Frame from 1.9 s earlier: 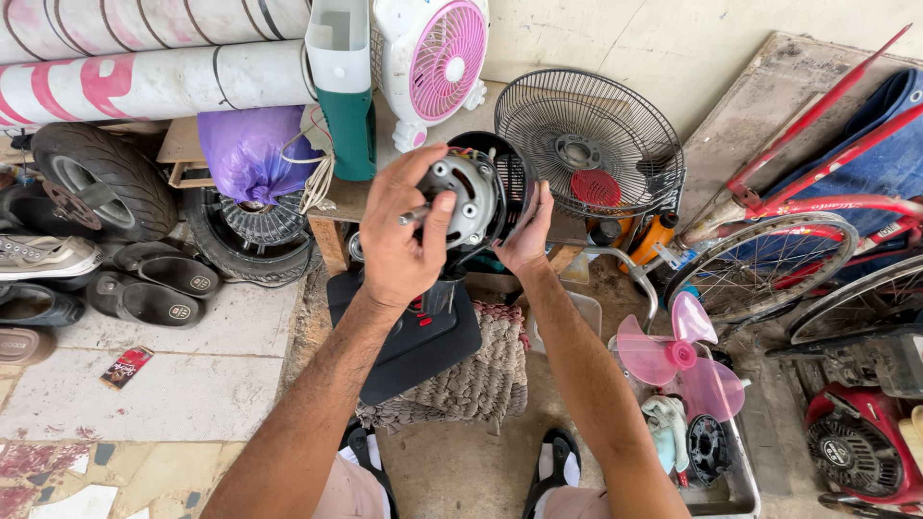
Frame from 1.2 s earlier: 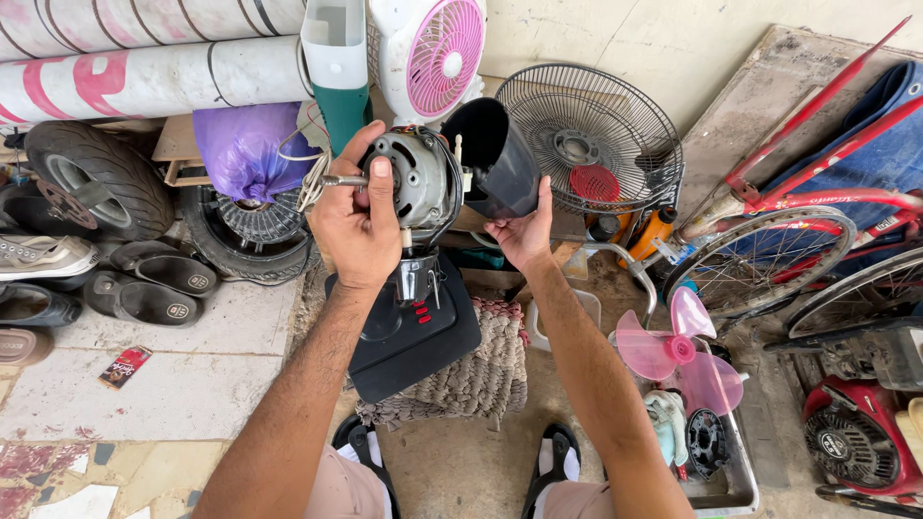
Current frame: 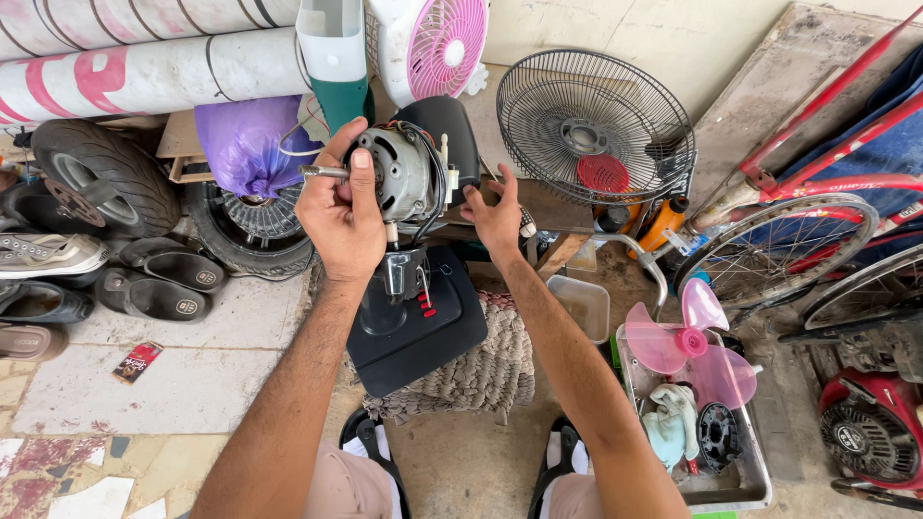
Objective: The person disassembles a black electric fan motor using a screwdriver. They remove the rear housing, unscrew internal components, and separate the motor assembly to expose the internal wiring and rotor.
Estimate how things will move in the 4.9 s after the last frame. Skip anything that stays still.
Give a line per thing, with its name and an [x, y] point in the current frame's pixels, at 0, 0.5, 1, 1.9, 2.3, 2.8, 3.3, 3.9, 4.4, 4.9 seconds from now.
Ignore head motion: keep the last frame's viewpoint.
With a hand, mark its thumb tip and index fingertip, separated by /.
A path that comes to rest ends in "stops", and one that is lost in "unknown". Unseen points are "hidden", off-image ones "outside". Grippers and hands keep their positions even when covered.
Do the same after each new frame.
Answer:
silver fan motor with wires: [399, 174] [402, 178] [425, 190] [447, 190] [447, 188] [432, 206] [435, 223] [413, 243] [419, 253] [453, 257]
left hand: [365, 153]/[361, 128] [368, 154]/[366, 131] [392, 164]/[391, 141] [406, 166]/[386, 164] [413, 173]/[362, 158] [358, 182]/[364, 161] [368, 192]/[381, 176] [339, 207]/[386, 186] [358, 216]/[393, 196] [412, 224]/[411, 210]
right hand: [468, 190]/[500, 166] [475, 198]/[489, 191] [497, 173]/[432, 187] [497, 200]/[492, 170] [476, 221]/[507, 155] [466, 246]/[486, 177] [473, 265]/[491, 192] [484, 294]/[478, 229] [489, 238]/[515, 230] [493, 249]/[498, 242]

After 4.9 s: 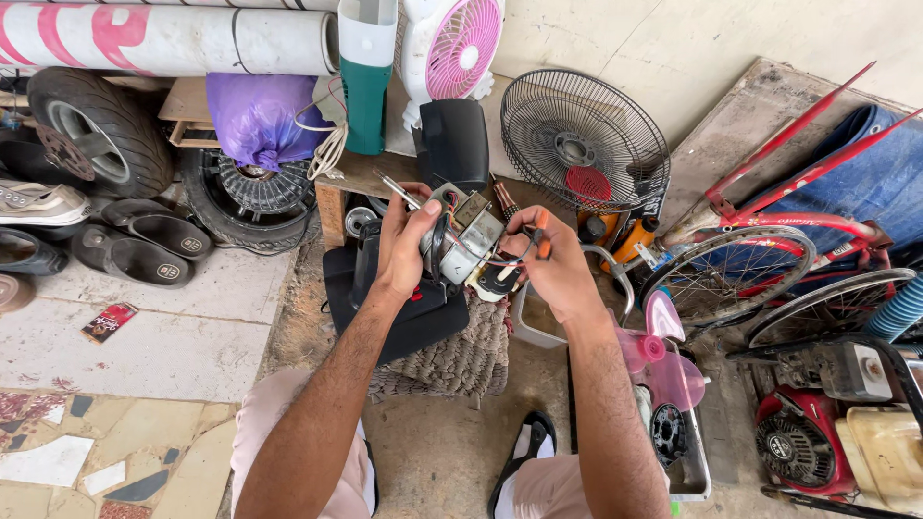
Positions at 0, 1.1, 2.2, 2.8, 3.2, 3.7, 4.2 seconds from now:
silver fan motor with wires: [466, 242] [479, 252] [481, 252] [466, 246] [444, 237] [424, 242] [431, 237]
left hand: [432, 206]/[428, 195] [460, 215]/[442, 210] [455, 212]/[447, 214] [420, 199]/[463, 203] [394, 194]/[447, 195] [389, 195]/[439, 201] [395, 188]/[442, 197]
right hand: [504, 237]/[509, 232] [511, 250]/[521, 250] [518, 244]/[528, 244] [502, 250]/[527, 246] [500, 239]/[513, 236] [476, 240]/[481, 224] [457, 252]/[472, 225]

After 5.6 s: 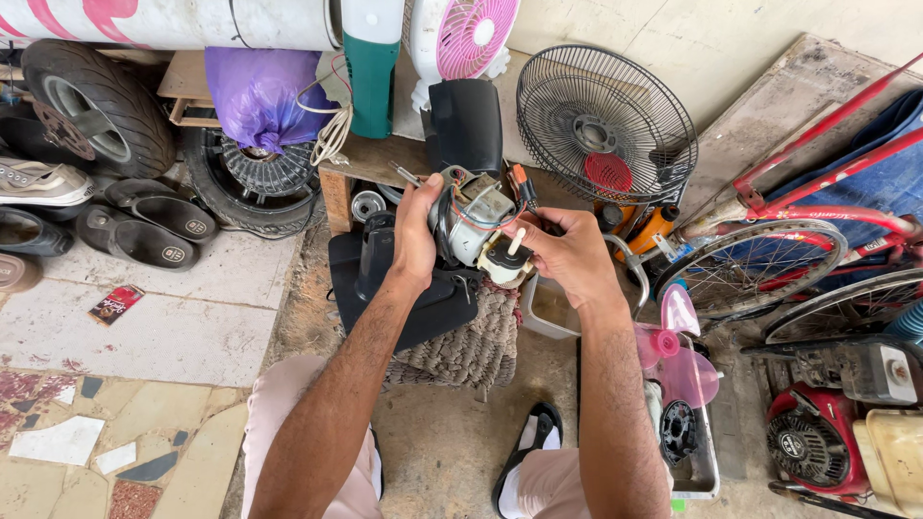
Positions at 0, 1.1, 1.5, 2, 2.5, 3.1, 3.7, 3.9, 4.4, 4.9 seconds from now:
silver fan motor with wires: [479, 223] [483, 226] [475, 216] [472, 209] [476, 209] [478, 212] [466, 205] [463, 207] [479, 225] [429, 198]
left hand: [430, 182]/[446, 184] [443, 183]/[446, 186] [428, 174]/[426, 169] [425, 172]/[417, 165] [431, 174]/[418, 171] [435, 176]/[427, 183] [412, 170]/[422, 168] [410, 170]/[432, 171] [435, 175]/[472, 180] [373, 161]/[412, 159]
right hand: [510, 226]/[512, 228] [522, 209]/[517, 233] [528, 211]/[507, 220] [507, 248]/[514, 221] [507, 244]/[517, 223] [516, 249]/[520, 222] [554, 198]/[535, 183] [569, 190]/[555, 168] [538, 198]/[531, 183] [542, 205]/[549, 193]

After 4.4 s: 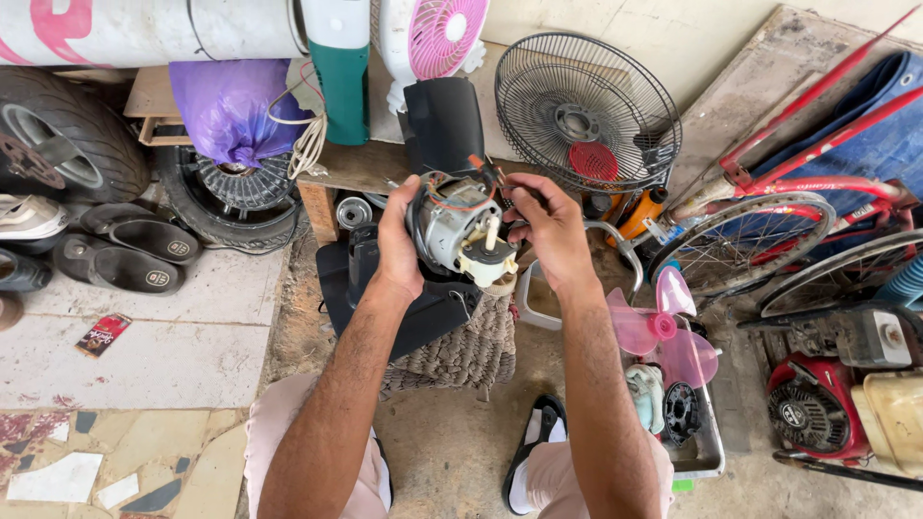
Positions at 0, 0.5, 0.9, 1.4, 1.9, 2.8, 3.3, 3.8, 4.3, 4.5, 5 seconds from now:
silver fan motor with wires: [459, 225] [406, 201] [415, 190] [419, 189] [435, 201] [479, 271] [495, 289] [501, 301] [501, 300] [498, 293] [496, 290]
screwdriver with red-striped handle: [503, 184] [503, 184] [502, 177] [501, 180] [527, 184] [542, 181] [536, 194] [539, 219] [525, 224] [520, 219] [516, 215]
left hand: [409, 178]/[448, 179] [344, 168]/[384, 163] [355, 159]/[390, 157] [363, 156]/[390, 157] [384, 162]/[414, 162] [465, 219]/[498, 216] [495, 242]/[506, 223] [510, 260]/[503, 236] [508, 261]/[499, 236] [502, 255]/[494, 231] [499, 257]/[488, 224]
right hand: [516, 192]/[508, 177] [523, 197]/[529, 184] [501, 202]/[514, 177] [504, 189]/[509, 183] [541, 191]/[526, 182] [529, 197]/[533, 178] [525, 203]/[522, 186] [570, 187]/[550, 196] [653, 169]/[620, 170] [624, 175]/[609, 170] [590, 199]/[588, 187]

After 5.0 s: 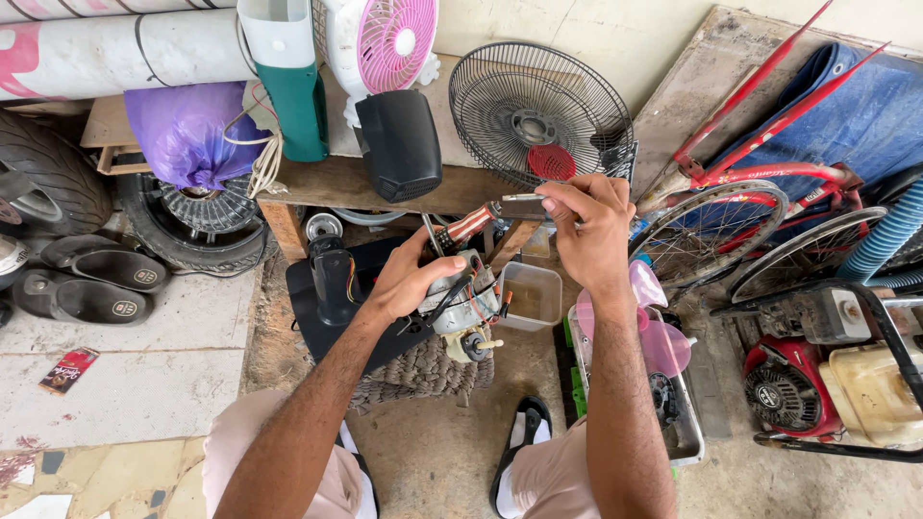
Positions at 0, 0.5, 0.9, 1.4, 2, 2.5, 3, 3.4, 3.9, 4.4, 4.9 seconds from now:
silver fan motor with wires: [461, 297] [461, 303] [463, 304] [466, 303] [470, 293] [441, 258] [373, 206] [376, 211] [379, 210] [384, 212] [391, 214]
screwdriver with red-striped handle: [473, 222] [487, 227] [489, 229] [493, 223] [490, 205] [551, 179] [496, 233] [490, 238] [493, 241] [495, 248] [501, 242]
left hand: [460, 264]/[452, 233] [467, 274]/[451, 235] [469, 277]/[456, 237] [468, 272]/[458, 239] [459, 253]/[459, 226] [403, 208]/[425, 202] [314, 171]/[356, 165] [322, 176]/[351, 169] [325, 178]/[357, 168] [332, 176]/[357, 173] [342, 179]/[355, 178]
right hand: [544, 203]/[540, 191] [553, 224]/[526, 206] [536, 229]/[516, 215] [560, 179]/[558, 157] [501, 205]/[567, 153] [554, 179]/[545, 158] [508, 253]/[503, 223] [499, 257]/[496, 227] [499, 260]/[496, 229] [508, 255]/[499, 238] [507, 264]/[506, 230]

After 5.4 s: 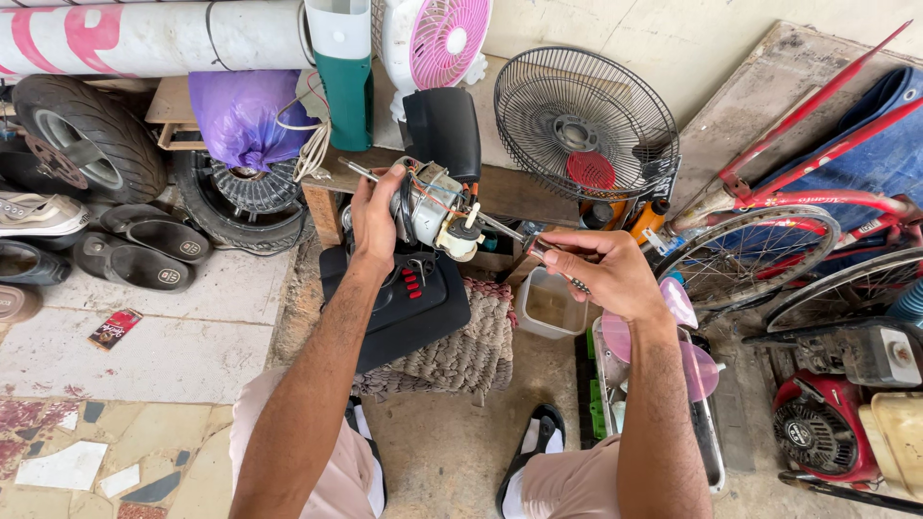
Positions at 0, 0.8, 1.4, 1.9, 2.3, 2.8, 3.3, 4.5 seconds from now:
silver fan motor with wires: [433, 206] [434, 208] [435, 208] [438, 210] [443, 215] [456, 223] [470, 238] [465, 237]
screwdriver with red-striped handle: [539, 248] [541, 243] [542, 237] [543, 229] [544, 231] [560, 225] [541, 231] [528, 227]
left hand: [395, 171]/[398, 166] [394, 171]/[396, 165] [388, 174]/[396, 172] [390, 173]/[410, 172] [393, 179]/[422, 176] [410, 186]/[426, 187] [433, 198]/[447, 202] [425, 199]/[446, 200]
right hand: [547, 256]/[541, 235] [550, 259]/[553, 232] [547, 250]/[558, 230] [562, 239]/[556, 225] [553, 243]/[547, 216] [528, 220]/[527, 230] [504, 237]/[503, 234] [497, 238]/[498, 236]

